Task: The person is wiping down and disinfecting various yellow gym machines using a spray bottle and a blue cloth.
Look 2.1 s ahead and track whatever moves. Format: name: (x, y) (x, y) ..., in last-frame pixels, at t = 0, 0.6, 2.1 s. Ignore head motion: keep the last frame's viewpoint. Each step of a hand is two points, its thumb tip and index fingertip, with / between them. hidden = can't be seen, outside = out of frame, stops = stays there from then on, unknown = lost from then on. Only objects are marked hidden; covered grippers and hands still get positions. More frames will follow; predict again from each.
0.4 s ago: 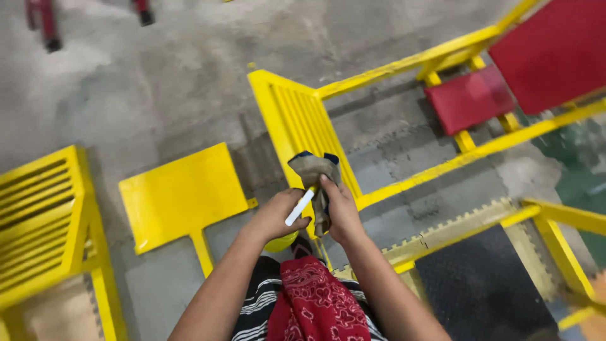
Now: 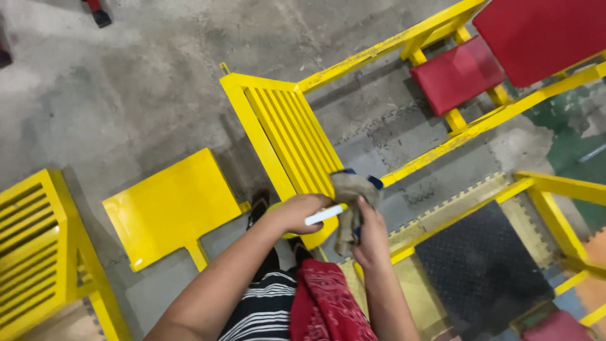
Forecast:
yellow spray bottle with white trigger head: (311, 219) (285, 179) (243, 31)
grey and blue cloth: (353, 201) (326, 177) (277, 58)
left hand: (319, 224)/(328, 210) (290, 187)/(301, 181) (241, 40)/(259, 43)
right hand: (362, 199)/(353, 195) (332, 178)/(323, 177) (283, 59)/(281, 60)

